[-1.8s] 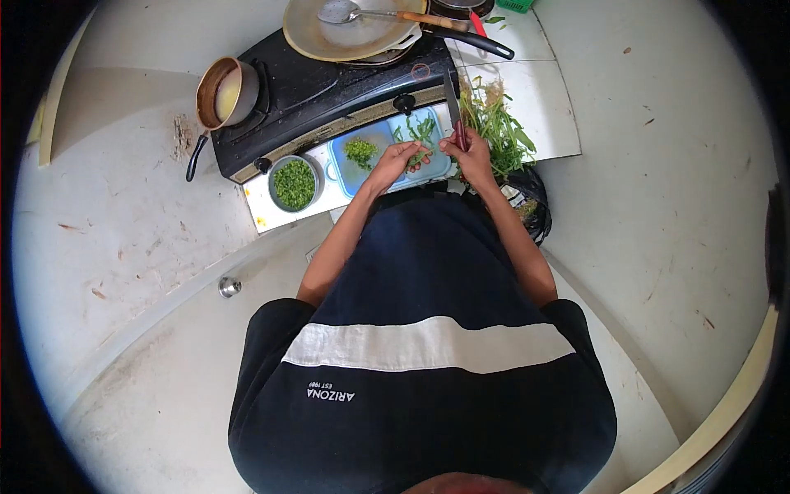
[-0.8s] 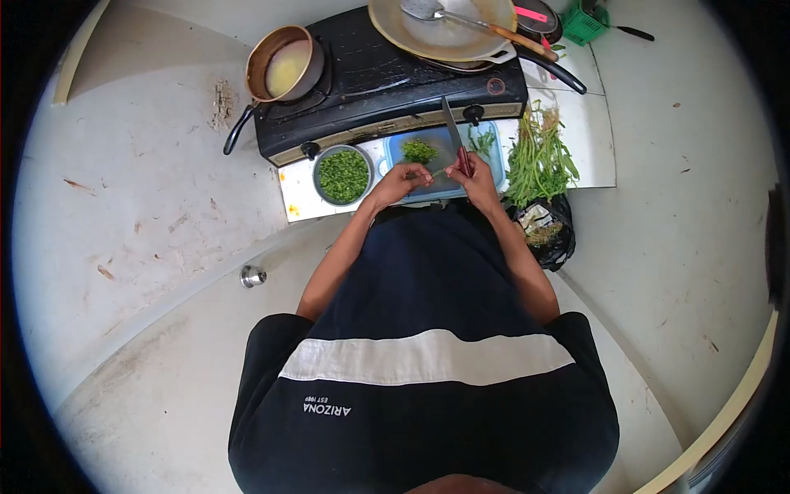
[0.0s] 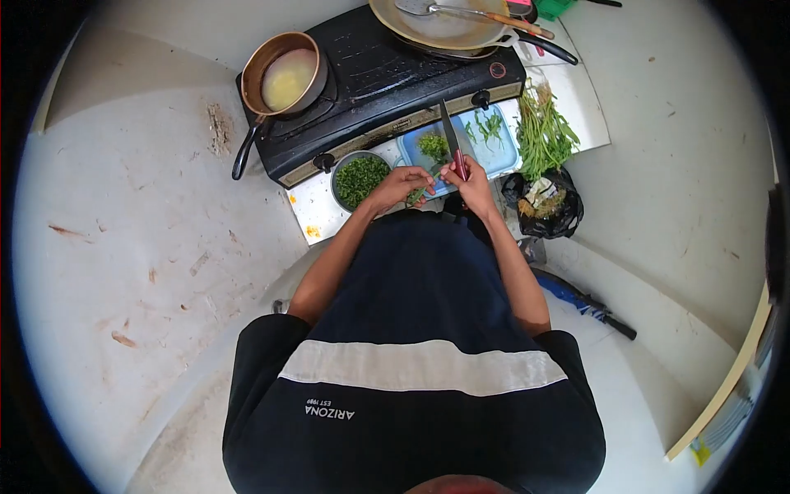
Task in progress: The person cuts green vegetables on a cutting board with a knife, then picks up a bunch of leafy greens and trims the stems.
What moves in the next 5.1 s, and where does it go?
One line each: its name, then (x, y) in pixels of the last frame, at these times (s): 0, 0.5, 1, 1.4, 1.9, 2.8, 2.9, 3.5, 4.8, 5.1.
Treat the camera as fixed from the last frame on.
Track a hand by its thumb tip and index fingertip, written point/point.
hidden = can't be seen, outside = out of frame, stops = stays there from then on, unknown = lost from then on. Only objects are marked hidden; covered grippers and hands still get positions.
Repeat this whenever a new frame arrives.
red-handled kitchen knife: (453, 142) (450, 140) (448, 135) (458, 128) (456, 124) (453, 132) (451, 132) (453, 160) (448, 179) (447, 181)
small bunch of leafy green sprigs: (422, 190) (420, 187) (429, 184) (438, 183) (439, 180) (434, 178) (429, 180) (429, 176) (428, 181) (429, 184)
right hand: (443, 167)/(450, 167) (439, 167)/(447, 165) (445, 163)/(452, 160) (456, 156)/(462, 153) (455, 153)/(462, 149) (456, 160)/(461, 155) (454, 159)/(460, 154) (463, 175)/(469, 175) (462, 193)/(470, 187) (462, 194)/(470, 187)

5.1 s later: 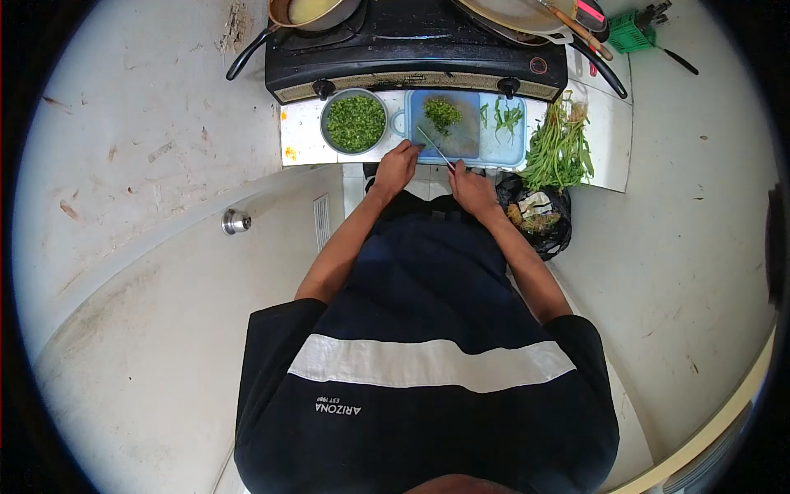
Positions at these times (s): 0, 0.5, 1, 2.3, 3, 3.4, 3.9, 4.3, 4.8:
red-handled kitchen knife: (439, 152) (435, 149) (435, 146) (460, 144) stops
left hand: (417, 153)/(423, 144) (416, 153)/(424, 144) (413, 152)/(419, 145) (428, 140)/(430, 136) stops
right hand: (450, 171)/(462, 167) (445, 166)/(456, 162) (444, 162)/(456, 159) (463, 163)/(468, 165) (462, 160)/(468, 164) stops

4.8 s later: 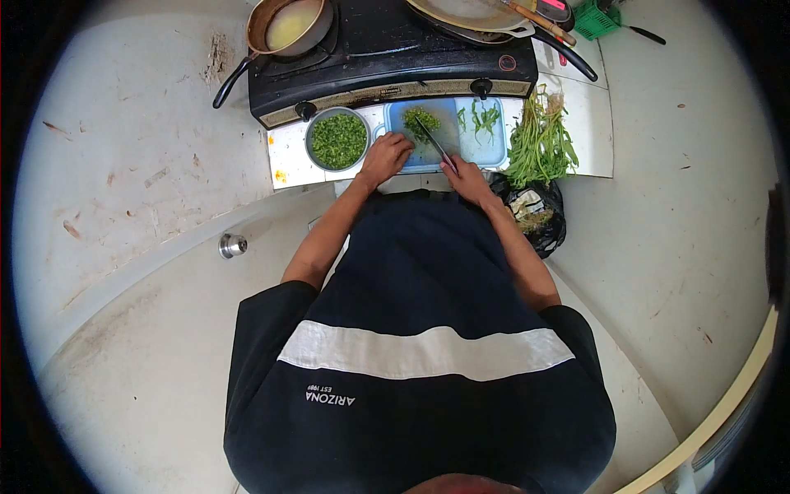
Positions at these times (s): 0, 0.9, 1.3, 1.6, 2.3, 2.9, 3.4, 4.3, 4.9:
red-handled kitchen knife: (438, 147) (430, 161) (426, 159) (425, 154) (428, 162) (426, 164) (423, 159) (426, 166) (429, 165)
right hand: (442, 161)/(449, 165) (438, 175)/(445, 172) (436, 172)/(445, 166) (434, 168)/(442, 163) (437, 178)/(446, 174) (433, 182)/(445, 179) (430, 177)/(441, 174) (434, 184)/(446, 182) (438, 181)/(451, 179)

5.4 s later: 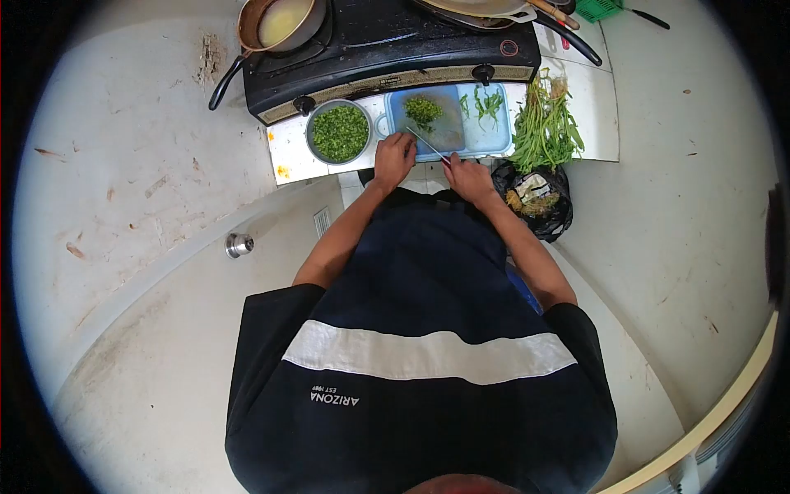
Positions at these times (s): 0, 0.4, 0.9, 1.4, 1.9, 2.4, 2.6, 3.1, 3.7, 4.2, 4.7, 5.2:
right hand: (444, 164)/(456, 158) (439, 159)/(451, 153) (443, 164)/(453, 159) (442, 161)/(454, 156) (440, 163)/(450, 160) (442, 160)/(454, 156) (437, 162)/(449, 158) (432, 160)/(444, 157) (433, 165)/(445, 161) (433, 161)/(446, 158) (432, 157)/(445, 154) (426, 161)/(438, 157)

